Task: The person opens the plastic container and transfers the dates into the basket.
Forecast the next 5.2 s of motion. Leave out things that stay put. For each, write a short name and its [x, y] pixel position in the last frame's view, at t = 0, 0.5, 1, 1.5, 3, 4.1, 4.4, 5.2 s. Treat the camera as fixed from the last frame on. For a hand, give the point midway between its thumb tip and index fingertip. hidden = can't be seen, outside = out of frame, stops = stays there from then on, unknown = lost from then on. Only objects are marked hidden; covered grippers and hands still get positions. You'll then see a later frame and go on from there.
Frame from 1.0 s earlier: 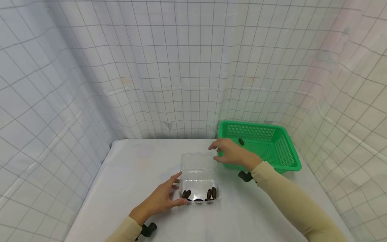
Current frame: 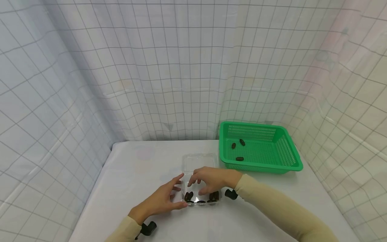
dark brown date: [190, 196] [190, 196] [192, 197] [192, 198] [195, 193] [201, 181] [202, 177] [214, 156]
right hand: [188, 190] [184, 199] [186, 197] [187, 197] [189, 193] [195, 182] [197, 178] [208, 158]

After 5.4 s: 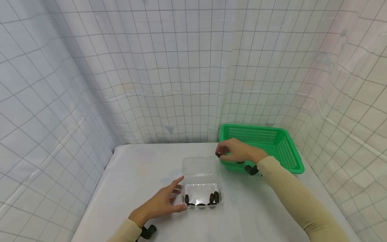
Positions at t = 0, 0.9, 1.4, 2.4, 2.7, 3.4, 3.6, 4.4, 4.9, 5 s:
dark brown date: [218, 155] [234, 142] [238, 139] hidden hidden [242, 149] stops
right hand: [212, 156] [227, 143] [232, 141] [228, 143] [223, 148] [204, 167] [197, 178] [187, 205] stops

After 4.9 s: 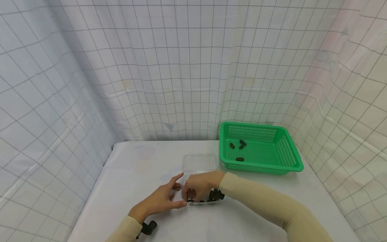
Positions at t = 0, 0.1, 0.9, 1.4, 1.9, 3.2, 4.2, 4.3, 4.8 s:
dark brown date: [190, 200] [190, 200] [191, 200] [192, 196] [192, 193] [199, 181] [212, 165] [214, 162] [221, 152]
right hand: [185, 201] [185, 201] [184, 201] [186, 196] [186, 193] [193, 182] [206, 166] [208, 164] [215, 154]

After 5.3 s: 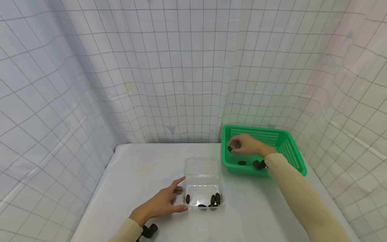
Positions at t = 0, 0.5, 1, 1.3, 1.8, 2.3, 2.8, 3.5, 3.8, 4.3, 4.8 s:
right hand: [224, 150] [227, 147] [227, 146] [225, 147] [217, 152] [205, 167] [198, 185] [197, 206] [197, 207] [196, 203] [195, 204]

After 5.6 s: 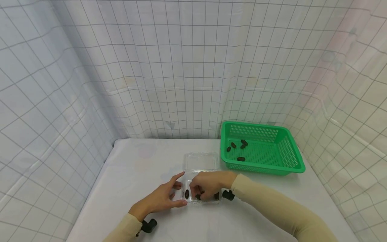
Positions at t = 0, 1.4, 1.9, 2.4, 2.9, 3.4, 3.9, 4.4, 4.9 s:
dark brown date: [198, 197] [205, 176] [213, 164] [227, 151] [234, 145] [238, 143] [240, 151] stops
right hand: [192, 197] [199, 177] [207, 165] [221, 152] [229, 145] [231, 143] [233, 141] [229, 142] [218, 153]

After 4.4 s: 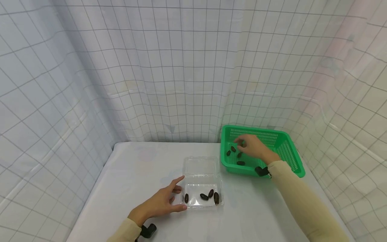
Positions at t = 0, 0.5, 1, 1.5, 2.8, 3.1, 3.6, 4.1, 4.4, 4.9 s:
large dark brown date: [216, 198] [216, 198] [216, 198] [216, 198] [210, 202] [209, 201] [206, 197] [208, 188] [213, 180] [222, 167]
right hand: [229, 146] [218, 156] [207, 176] [206, 197] [203, 202] [203, 203] [200, 199] [199, 190] [205, 182] [215, 168]

